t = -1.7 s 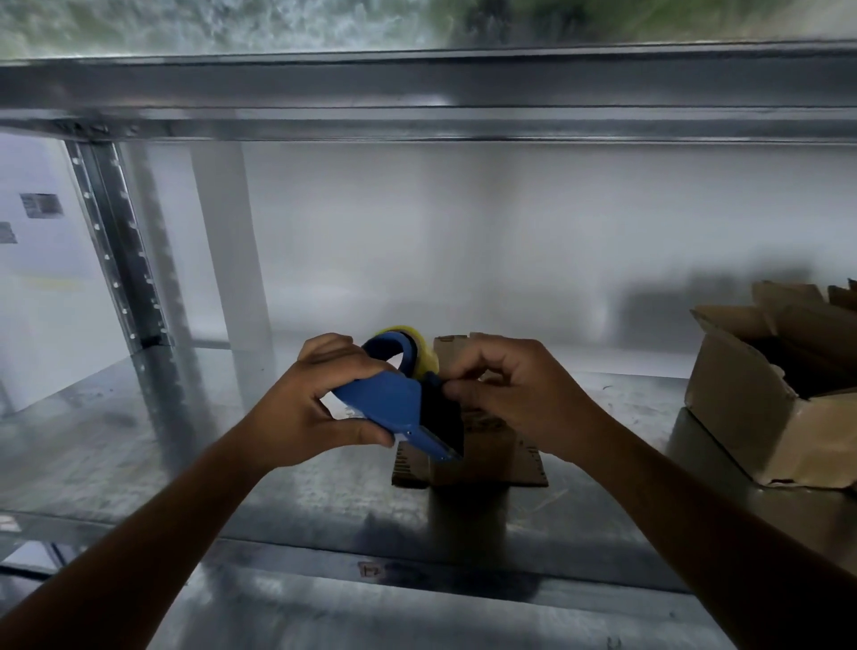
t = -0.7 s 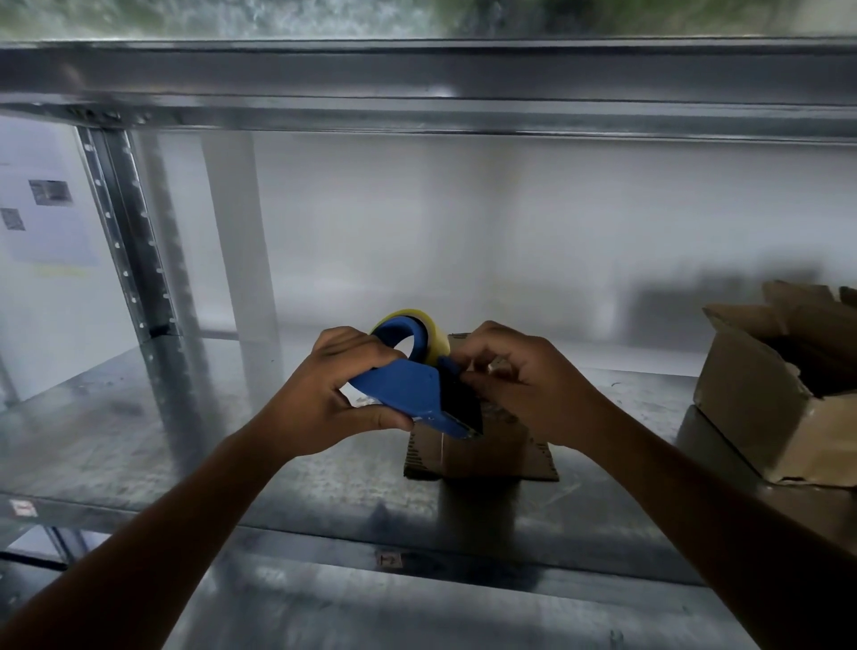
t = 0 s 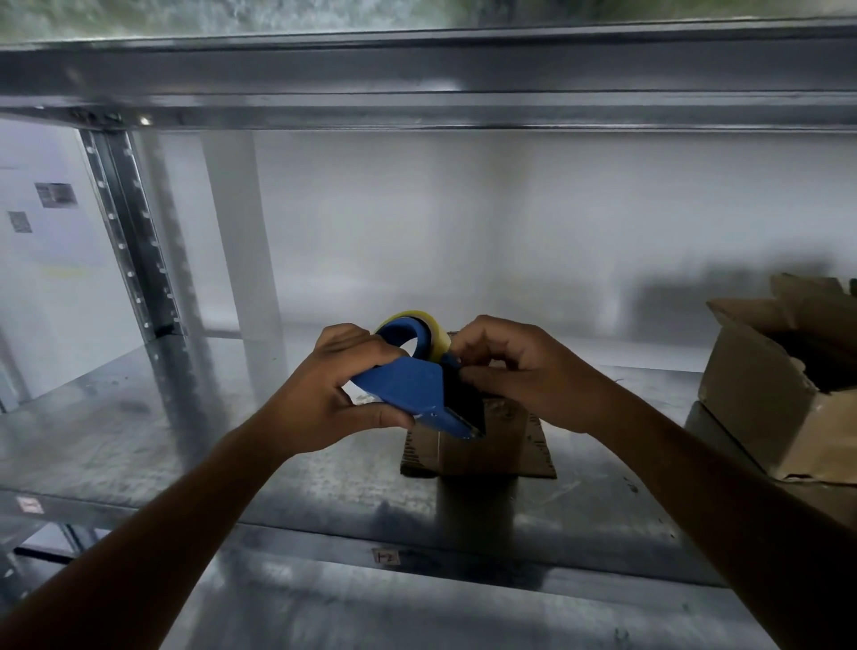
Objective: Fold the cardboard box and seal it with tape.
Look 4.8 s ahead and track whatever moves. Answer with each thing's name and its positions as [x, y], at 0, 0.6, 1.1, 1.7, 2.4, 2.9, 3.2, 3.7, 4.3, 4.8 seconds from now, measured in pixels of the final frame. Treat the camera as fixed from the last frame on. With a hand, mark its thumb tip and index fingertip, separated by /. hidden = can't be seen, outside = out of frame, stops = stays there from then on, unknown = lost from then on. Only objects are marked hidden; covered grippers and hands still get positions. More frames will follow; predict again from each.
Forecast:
blue tape dispenser with yellow tape roll: [412, 381] [416, 375] [419, 377] [418, 367] [431, 393] [428, 394] [424, 373] [414, 378] [402, 362] [403, 363]
left hand: [414, 408]/[407, 355] [413, 400]/[417, 343] [416, 398]/[419, 345] [411, 393]/[417, 343] [420, 416]/[423, 363] [414, 405]/[424, 363] [404, 368]/[408, 352] [400, 362]/[413, 349] [379, 336]/[396, 342] [387, 336]/[399, 342]
right hand: [466, 370]/[452, 360] [468, 356]/[444, 357] [464, 359]/[445, 357] [465, 354]/[441, 345] [479, 377]/[463, 374] [467, 371]/[471, 374] [463, 342]/[476, 349] [452, 347]/[470, 368] [458, 348]/[468, 360] [470, 364]/[445, 354]

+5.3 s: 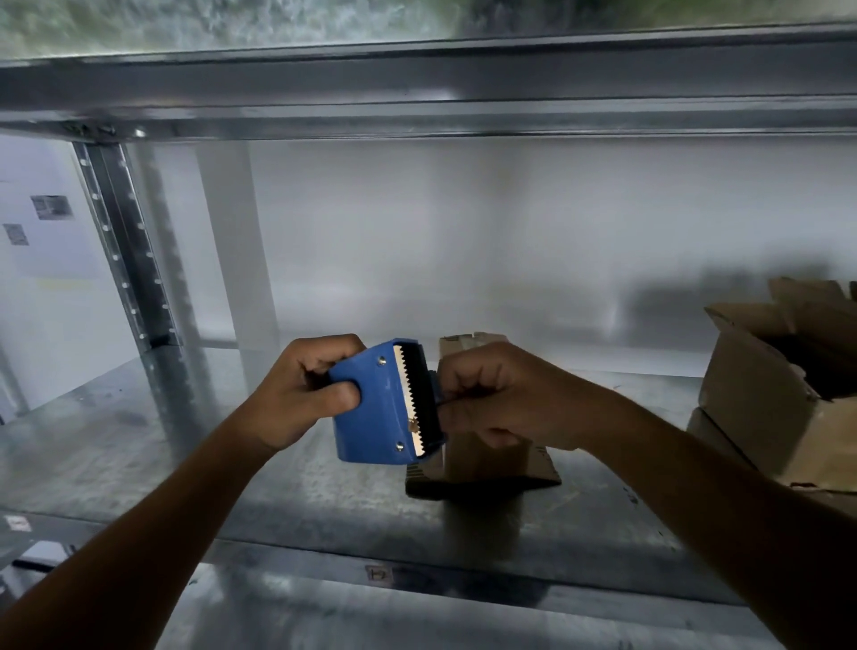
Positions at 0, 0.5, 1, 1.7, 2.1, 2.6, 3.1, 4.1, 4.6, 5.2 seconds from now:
blue tape dispenser with yellow tape roll: [383, 403] [373, 369] [354, 363] [366, 350] [386, 336] [403, 339] [382, 373] [357, 364] [370, 380] [369, 391]
left hand: [362, 383]/[371, 386] [349, 338]/[357, 366] [339, 351]/[352, 364] [368, 314]/[348, 352] [394, 293]/[369, 331] [424, 283]/[407, 318] [411, 323]/[386, 359] [360, 333]/[328, 362] [388, 342]/[343, 369] [401, 351]/[347, 381]
right hand: [438, 416]/[454, 418] [422, 383]/[453, 389] [440, 378]/[455, 374] [467, 347]/[466, 338] [500, 342]/[497, 344] [519, 340]/[520, 360] [520, 378]/[519, 396] [558, 328]/[554, 348] [547, 358]/[542, 373] [532, 383]/[531, 397]

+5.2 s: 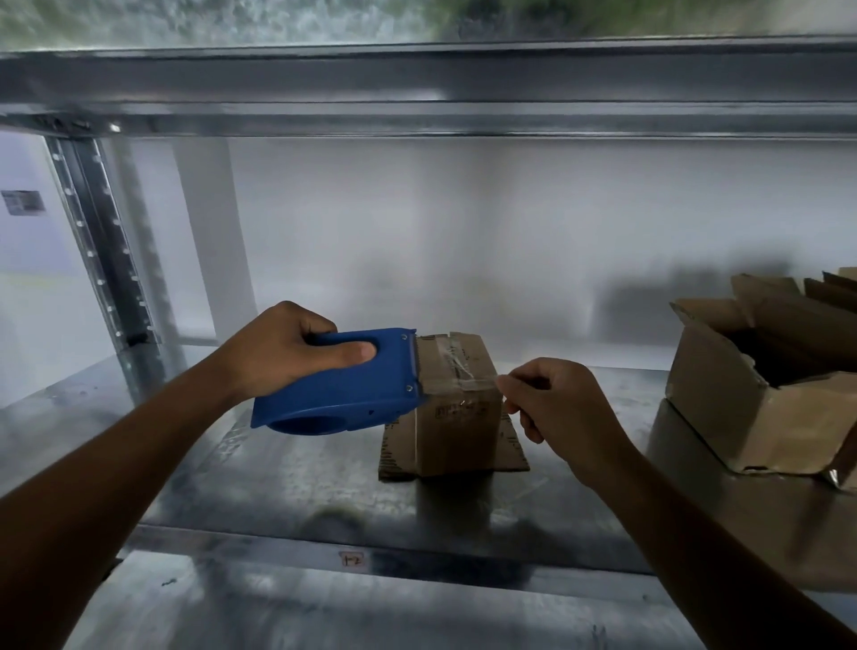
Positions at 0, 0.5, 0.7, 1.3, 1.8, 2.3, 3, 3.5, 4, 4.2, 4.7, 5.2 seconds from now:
blue tape dispenser with yellow tape roll: [343, 383] [336, 392] [340, 387] [327, 379] [304, 390] [326, 382] [316, 370] [292, 363] [291, 366] [296, 382] [296, 381] [302, 389]
small brown cardboard box: [454, 409] [454, 409] [454, 409] [437, 407] [434, 406] [433, 407] [427, 406] [431, 420] [446, 436] [445, 437] [441, 422] [439, 431]
left hand: [374, 344]/[322, 374] [370, 350]/[319, 379] [370, 345]/[328, 377] [357, 352]/[312, 369] [349, 360]/[296, 379] [389, 357]/[326, 341] [351, 342]/[288, 347] [319, 335]/[259, 345] [317, 336]/[256, 353] [320, 353]/[261, 369] [329, 355]/[269, 367] [299, 370]/[285, 369]
right hand: [503, 376]/[502, 389] [531, 361]/[513, 336] [439, 357]/[421, 321] [419, 397]/[413, 365] [418, 394]/[411, 363] [413, 386]/[410, 368] [398, 388]/[419, 382] [446, 376]/[419, 356] [426, 393]/[411, 350] [403, 394]/[416, 374] [437, 381]/[431, 370] [442, 355]/[434, 340]

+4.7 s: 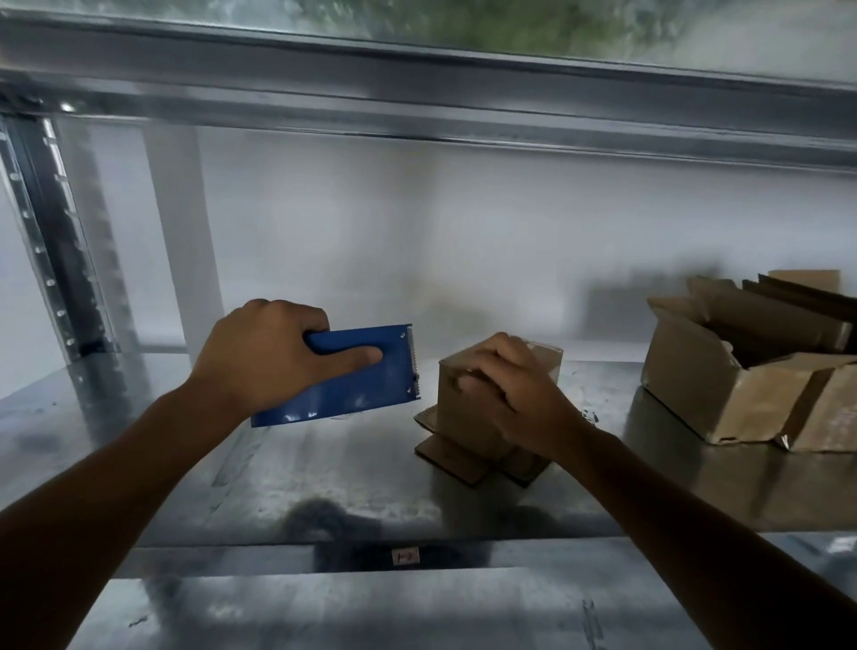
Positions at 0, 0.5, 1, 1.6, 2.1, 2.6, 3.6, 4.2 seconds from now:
blue tape dispenser with yellow tape roll: [343, 378] [374, 383] [391, 384] [394, 379] [378, 376] [376, 371] [374, 371] [369, 377]
small brown cardboard box: [486, 411] [512, 410] stops
left hand: [378, 351]/[311, 365] [379, 362]/[346, 364] [393, 361]/[360, 360] [394, 345]/[365, 353] [365, 352]/[358, 358] [369, 344]/[363, 353] [377, 320]/[339, 363] [375, 327]/[349, 367]
right hand: [470, 375]/[459, 364] [489, 347]/[476, 334] [452, 369]/[435, 354] [445, 369]/[445, 369] [468, 380]/[448, 371] [454, 366]/[442, 358] [461, 382]/[452, 384] [444, 379]/[428, 354]

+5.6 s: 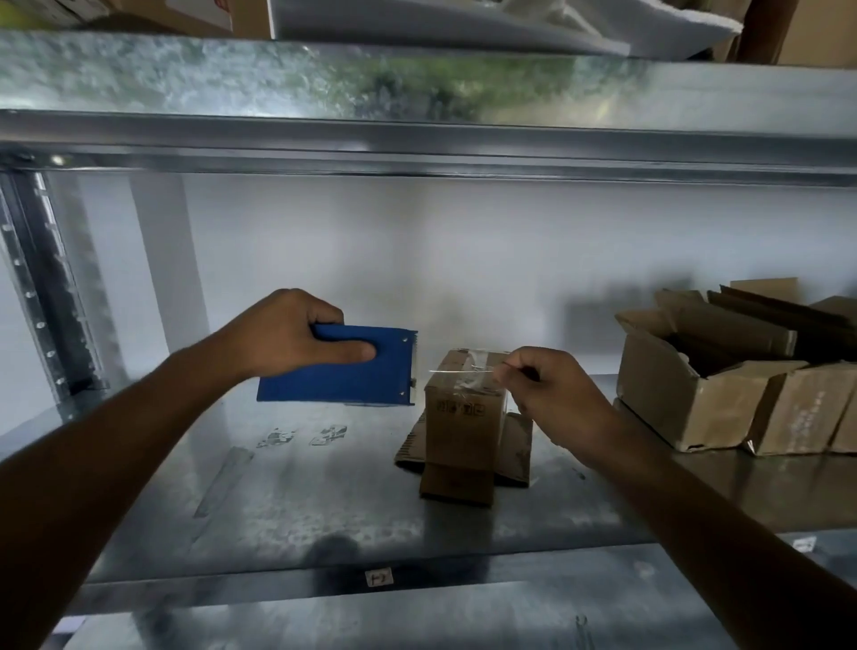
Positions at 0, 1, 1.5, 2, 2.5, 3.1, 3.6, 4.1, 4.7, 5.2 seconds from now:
blue tape dispenser with yellow tape roll: [341, 367] [365, 371] [361, 375] [355, 377] [328, 374] [375, 376] [362, 362] [354, 377] [351, 375] [337, 413]
small brown cardboard box: [463, 425] [463, 425] [448, 411] [446, 411] [456, 414] [459, 415] [474, 417] [473, 422] [462, 430] [485, 425]
left hand: [372, 351]/[317, 357] [397, 346]/[356, 360] [391, 354]/[338, 359] [388, 359]/[331, 359] [361, 357]/[298, 355] [404, 351]/[354, 340] [382, 341]/[326, 348] [372, 353]/[315, 364] [369, 348]/[311, 364] [332, 387]/[297, 399]
right hand: [499, 365]/[506, 392] [482, 393]/[484, 388] [460, 384]/[450, 380] [438, 384]/[429, 374] [446, 392]/[432, 375] [438, 392]/[429, 368] [442, 382]/[422, 376] [435, 397]/[407, 386] [429, 390]/[410, 389] [419, 396]/[428, 377]

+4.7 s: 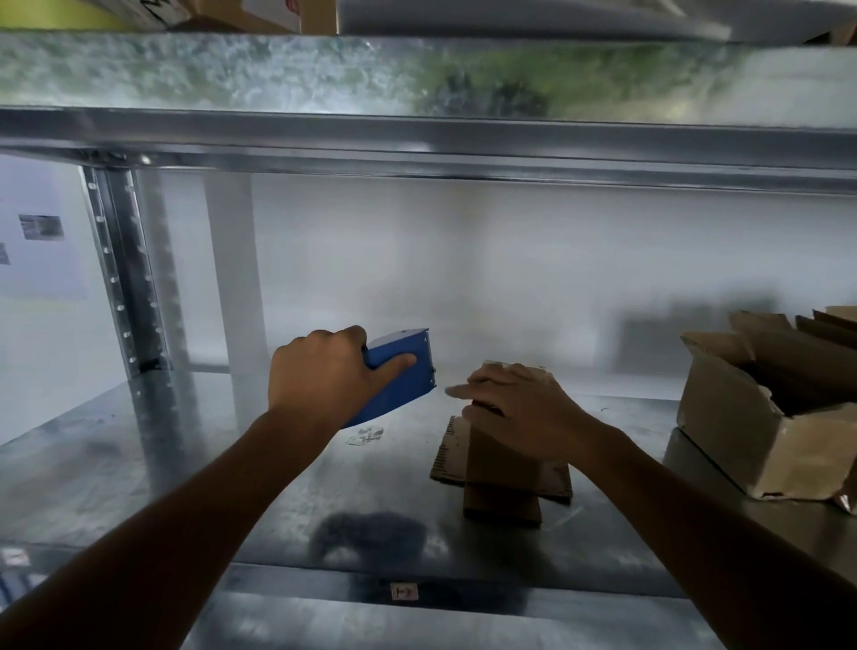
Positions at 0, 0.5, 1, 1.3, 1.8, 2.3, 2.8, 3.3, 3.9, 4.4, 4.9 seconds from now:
blue tape dispenser with yellow tape roll: [391, 375] [375, 413] [353, 423] [374, 416] [374, 417] [342, 416] [356, 421] [361, 417] [366, 415] [331, 459] [285, 483]
small brown cardboard box: [503, 448] [502, 445] [501, 442] [495, 442] [496, 442] [478, 433] [479, 435] [481, 437] [491, 441] [497, 445] [529, 453]
left hand: [411, 350]/[353, 361] [371, 386]/[337, 394] [363, 406]/[325, 406] [388, 402]/[351, 392] [390, 404]/[352, 391] [348, 401]/[314, 400] [359, 409]/[334, 405] [373, 414]/[342, 411] [378, 414]/[348, 411] [406, 420]/[387, 406] [419, 460]/[431, 452]
right hand: [469, 398]/[449, 395] [458, 404]/[468, 384] [454, 408]/[464, 380] [449, 407]/[460, 376] [449, 407]/[460, 376] [430, 396]/[443, 364] [432, 394]/[445, 363] [434, 396]/[448, 366] [444, 401]/[455, 367] [476, 399]/[479, 356] [670, 431]/[626, 393]

